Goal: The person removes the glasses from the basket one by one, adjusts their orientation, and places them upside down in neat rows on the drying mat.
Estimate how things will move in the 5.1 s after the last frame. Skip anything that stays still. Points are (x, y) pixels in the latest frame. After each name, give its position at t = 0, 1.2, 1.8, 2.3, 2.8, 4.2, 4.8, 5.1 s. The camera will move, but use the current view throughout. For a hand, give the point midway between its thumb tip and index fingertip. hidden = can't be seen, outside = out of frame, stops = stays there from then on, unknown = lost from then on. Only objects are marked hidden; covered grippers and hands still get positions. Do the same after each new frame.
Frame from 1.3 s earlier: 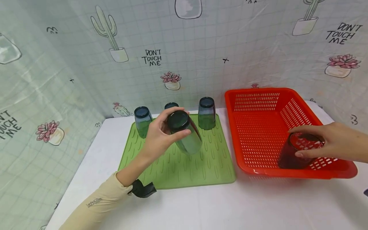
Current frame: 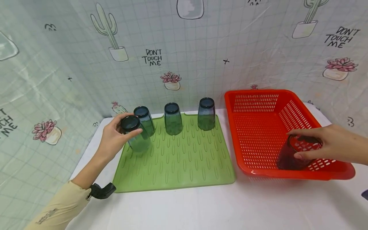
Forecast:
dark blue-green drinking glass: (135, 134) (137, 141) stops
dark blue-green drinking glass: (297, 152) (297, 152) (297, 152) (299, 152) (293, 142) (246, 129) (243, 130) (243, 133)
left hand: (135, 122) (133, 127) (151, 123) (169, 132) (184, 133) (226, 137) (221, 136) (225, 139)
right hand: (295, 145) (294, 145) (295, 145) (297, 150) (293, 138) (260, 118) (256, 127) (249, 135)

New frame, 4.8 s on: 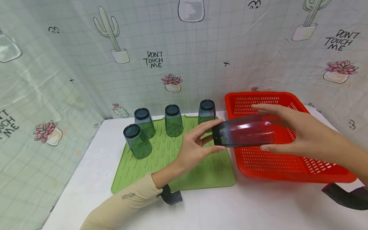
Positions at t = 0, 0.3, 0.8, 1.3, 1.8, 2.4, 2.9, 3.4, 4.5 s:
dark blue-green drinking glass: (244, 132) (244, 135) (241, 136) (241, 136) (246, 131) (243, 134) (237, 135) (233, 137) (202, 135)
left hand: (222, 137) (226, 140) (233, 141) (233, 136) (223, 130) (224, 123) (232, 116) (236, 122) (201, 119)
right hand: (257, 128) (250, 136) (239, 136) (243, 139) (241, 137) (237, 136) (230, 138) (228, 141) (236, 144)

